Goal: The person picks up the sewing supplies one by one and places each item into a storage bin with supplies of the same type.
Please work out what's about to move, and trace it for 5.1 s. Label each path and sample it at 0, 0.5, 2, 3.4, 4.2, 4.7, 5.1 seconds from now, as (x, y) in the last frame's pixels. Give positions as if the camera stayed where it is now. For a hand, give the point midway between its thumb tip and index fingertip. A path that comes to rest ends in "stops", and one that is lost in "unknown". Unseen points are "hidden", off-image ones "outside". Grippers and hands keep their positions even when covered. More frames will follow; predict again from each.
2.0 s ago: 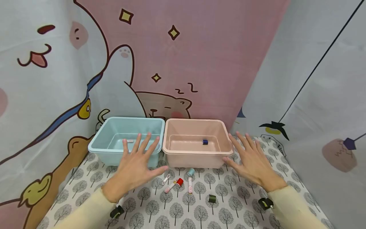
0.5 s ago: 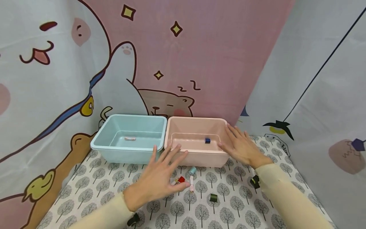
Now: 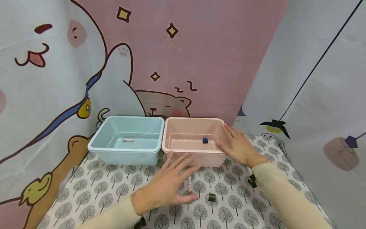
dark green thread spool: (212, 198) (212, 198) (212, 198) (210, 190) (204, 176) (203, 165) (201, 156)
left hand: (204, 181) (214, 198) (219, 202) (218, 195) (211, 180) (211, 169) (208, 159)

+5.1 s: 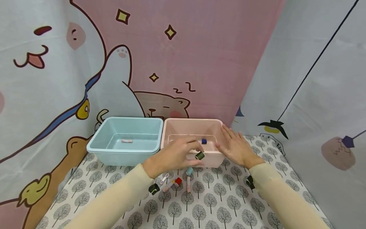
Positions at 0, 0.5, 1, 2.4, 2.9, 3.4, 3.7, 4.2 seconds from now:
dark green thread spool: (200, 156) (196, 143) (194, 131) (198, 118) (194, 147) stops
left hand: (207, 159) (203, 146) (201, 134) (204, 121) (202, 120) (202, 126) (203, 133) (204, 146)

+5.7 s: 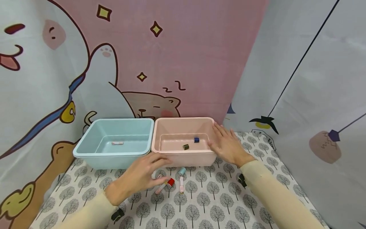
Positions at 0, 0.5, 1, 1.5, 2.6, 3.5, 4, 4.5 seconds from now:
small white and pink clip: (157, 179) (157, 179) (157, 179) (157, 179) (157, 180) (157, 174) (159, 170) (158, 159)
left hand: (174, 171) (166, 175) (162, 177) (161, 179) (159, 184) (157, 178) (158, 174) (157, 162)

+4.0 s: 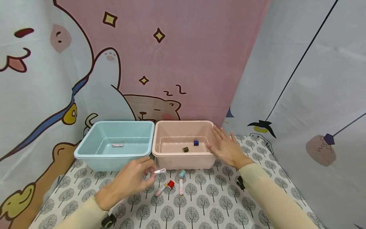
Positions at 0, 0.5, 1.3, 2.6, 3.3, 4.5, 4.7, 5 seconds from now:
small white and pink clip: (160, 171) (159, 160) (145, 134) (140, 118) (140, 144) stops
left hand: (159, 175) (158, 163) (145, 136) (140, 120) (141, 119) (158, 148) (159, 156) (162, 166)

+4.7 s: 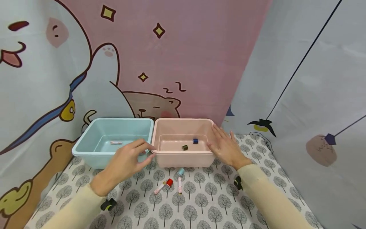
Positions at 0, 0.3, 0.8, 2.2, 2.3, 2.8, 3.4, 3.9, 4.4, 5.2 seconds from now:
pink clip with yellow tip: (160, 188) (160, 188) (160, 188) (161, 185) (161, 185) (161, 184) (161, 183) (161, 182) (161, 179) (159, 171)
left hand: (158, 154) (161, 164) (163, 178) (164, 188) (164, 188) (163, 188) (163, 187) (164, 186) (163, 182) (160, 173)

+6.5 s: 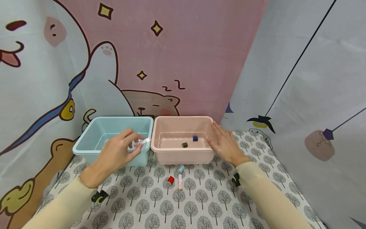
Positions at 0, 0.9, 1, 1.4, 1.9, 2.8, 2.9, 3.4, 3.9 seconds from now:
pink clip with yellow tip: (144, 141) (140, 127) (139, 125) (137, 121) (135, 114) (128, 112) (128, 112) (131, 140) (131, 140)
left hand: (145, 144) (142, 129) (141, 127) (139, 122) (136, 116) (131, 114) (131, 114) (129, 115) (132, 116)

